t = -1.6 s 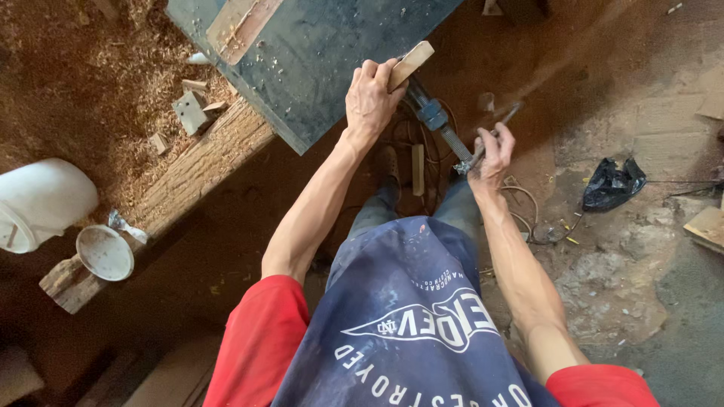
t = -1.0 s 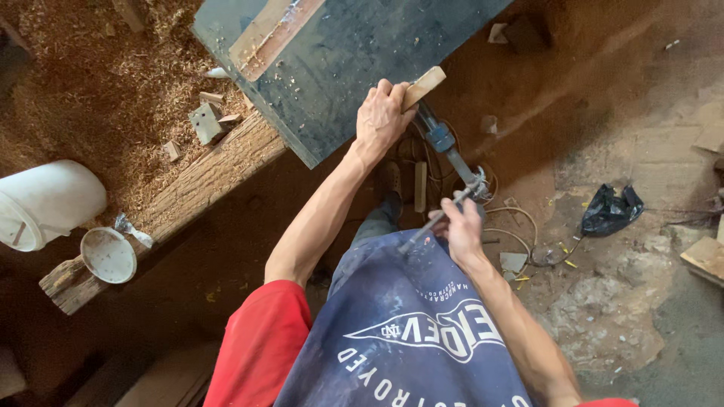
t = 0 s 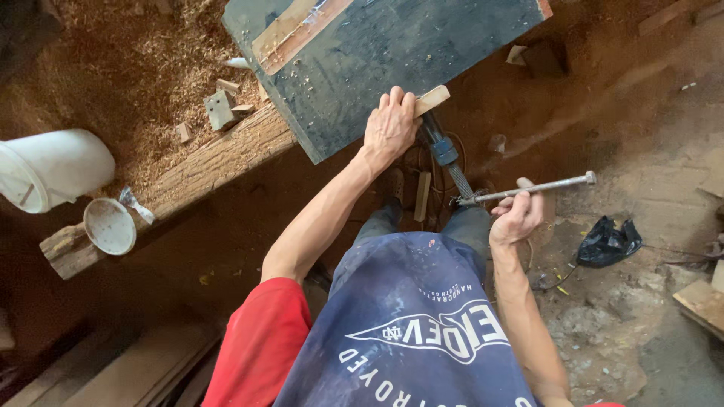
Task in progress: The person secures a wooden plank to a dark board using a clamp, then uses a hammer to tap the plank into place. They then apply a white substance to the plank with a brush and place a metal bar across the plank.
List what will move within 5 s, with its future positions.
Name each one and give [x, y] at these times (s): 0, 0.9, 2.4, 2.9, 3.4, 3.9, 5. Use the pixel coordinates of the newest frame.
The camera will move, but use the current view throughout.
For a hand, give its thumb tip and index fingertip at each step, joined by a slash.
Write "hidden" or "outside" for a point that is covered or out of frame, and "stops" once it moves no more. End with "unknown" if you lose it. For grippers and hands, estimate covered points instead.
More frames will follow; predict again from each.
metal bar clamp with screw handle: [459, 179] [441, 174] [460, 186] [453, 180] [435, 186] [446, 196] [440, 213]
pale flat wooden block: [429, 101] [401, 93] [370, 117] stops
left hand: [416, 122]/[409, 103] [403, 116]/[398, 86] outside outside outside outside outside
right hand: [527, 190]/[521, 177] [496, 174]/[508, 161] [491, 226]/[488, 218] [429, 224]/[445, 220] [420, 232]/[432, 228] [491, 210]/[508, 206] [453, 224]/[427, 217]

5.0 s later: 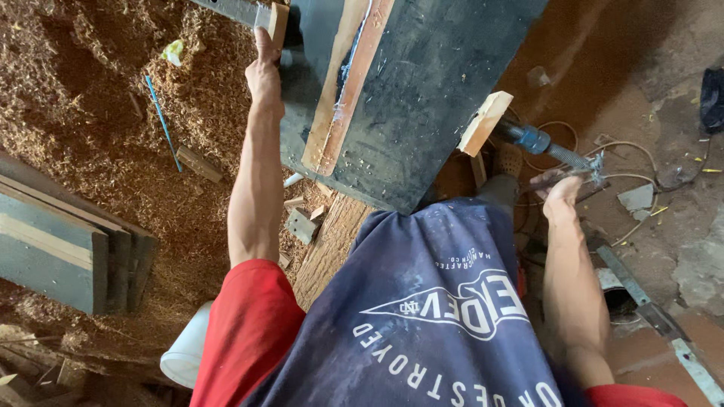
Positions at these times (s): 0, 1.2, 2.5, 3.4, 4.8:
metal bar clamp with screw handle: [566, 156] [570, 147] [635, 141] [609, 162] [615, 128]
small brown wooden block: [277, 26] [311, 64] stops
left hand: [259, 34]/[278, 52] [493, 143]/[484, 101] [497, 151]/[485, 117] [499, 101]/[487, 82] [463, 104]/[456, 105]
right hand: [589, 158]/[553, 167] [587, 232]/[604, 222] [719, 71]/[703, 101] [556, 246]/[565, 262] [634, 61]/[642, 69]

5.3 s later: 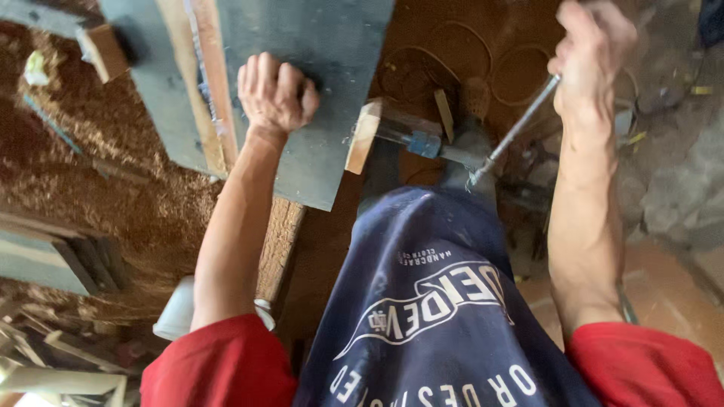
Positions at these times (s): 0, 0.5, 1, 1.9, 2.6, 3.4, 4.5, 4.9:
metal bar clamp with screw handle: [457, 155] [460, 174] [466, 173] [430, 218] [430, 218] [476, 180] [483, 186] [476, 185]
pale flat wooden block: [363, 137] [363, 137] [363, 137] [363, 137] [363, 137] [371, 138] [389, 138] [392, 134]
small brown wooden block: [106, 52] [106, 52] [106, 52] [127, 55] [135, 64] [137, 102] stops
left hand: [306, 76]/[292, 79] [329, 71]/[309, 66] [335, 68]/[318, 66] [150, 79]/[150, 79] [118, 84]/[145, 80] [376, 169]/[390, 120] [391, 173]/[412, 129] [390, 170]/[412, 131]
right hand: [570, 1]/[572, 23] [606, 155]/[592, 179] [433, 224]/[435, 237] [360, 198]/[362, 196] [389, 205]/[390, 204] [463, 244]/[473, 224] [636, 56]/[604, 81] [636, 91]/[624, 97]

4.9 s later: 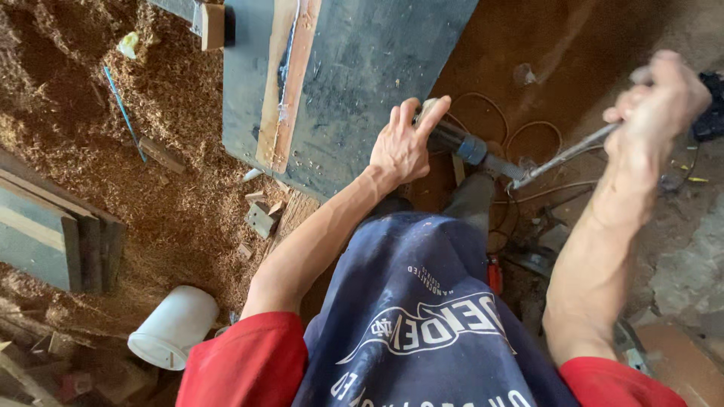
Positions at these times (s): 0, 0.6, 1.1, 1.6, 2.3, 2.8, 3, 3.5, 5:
metal bar clamp with screw handle: [503, 167] [512, 160] [508, 148] [513, 161] [498, 169] [498, 208] [498, 208] [508, 165] [516, 164]
pale flat wooden block: [423, 113] [423, 108] [425, 102] [429, 102] [395, 118] [405, 154] [410, 163] [412, 132] [435, 102]
left hand: [418, 151]/[445, 96] [422, 148]/[442, 92] [421, 133]/[443, 82] [418, 125]/[439, 82] [372, 131]/[385, 124] [401, 169]/[421, 176] [382, 178]/[366, 130] [417, 150]/[393, 142] [429, 130]/[417, 125]
right hand: [659, 68]/[648, 73] [486, 244]/[497, 236] [541, 120]/[526, 121] [592, 124]/[590, 116] [488, 232]/[492, 206] [422, 163]/[427, 137] [423, 163]/[426, 135] [540, 187]/[522, 189] [665, 149]/[652, 136]

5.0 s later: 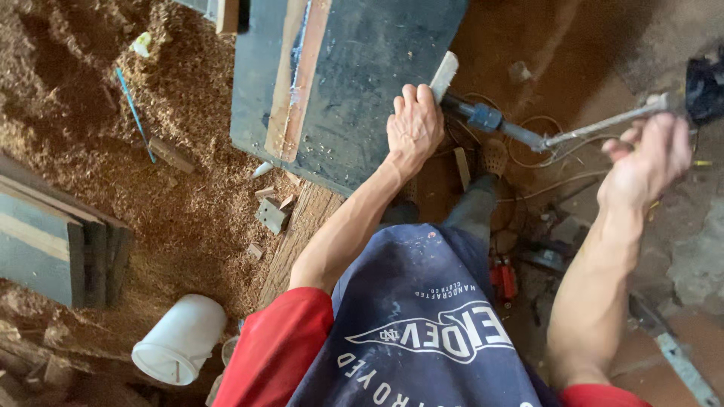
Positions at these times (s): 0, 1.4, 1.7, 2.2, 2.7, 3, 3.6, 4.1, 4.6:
metal bar clamp with screw handle: [520, 133] [514, 133] [517, 132] [509, 121] [512, 139] [510, 140] [553, 115] [551, 110] [531, 111]
pale flat wooden block: [442, 78] [433, 72] [433, 72] [433, 72] [439, 72] [443, 71] [463, 63] [469, 68] [466, 53]
small brown wooden block: [227, 15] outside outside outside [255, 10] stops
left hand: [435, 107]/[424, 102] outside/[257, 4] [270, 1]/[275, 10] [431, 98]/[399, 41] [443, 94]/[458, 51] [447, 94]/[463, 55] [456, 95]/[482, 49] [459, 108]/[483, 56] [459, 99]/[478, 45]
right hand: [661, 119]/[648, 110] [547, 121]/[545, 118] [554, 119]/[555, 108] [510, 101]/[531, 76] [509, 124]/[505, 131] [498, 156]/[490, 173] [556, 207]/[578, 188] [579, 182]/[568, 196] [638, 43]/[624, 71]

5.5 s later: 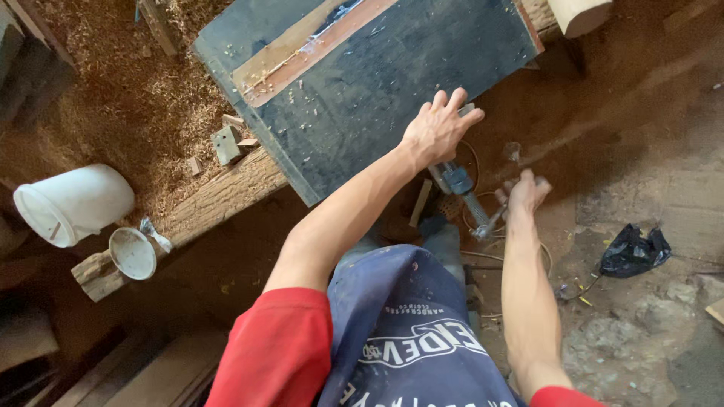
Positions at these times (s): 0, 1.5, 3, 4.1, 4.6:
metal bar clamp with screw handle: [475, 208] [456, 256] [492, 227] [468, 241] [478, 271]
pale flat wooden block: [465, 111] [419, 160] stops
left hand: [445, 146]/[479, 114] [429, 219]/[466, 207] [484, 216]/[489, 209] [447, 215]/[461, 206] [464, 231]/[465, 228]
right hand: [527, 171]/[532, 175] [443, 323]/[441, 319] [611, 148]/[604, 150] [390, 313]/[416, 312] [428, 360]/[418, 349]

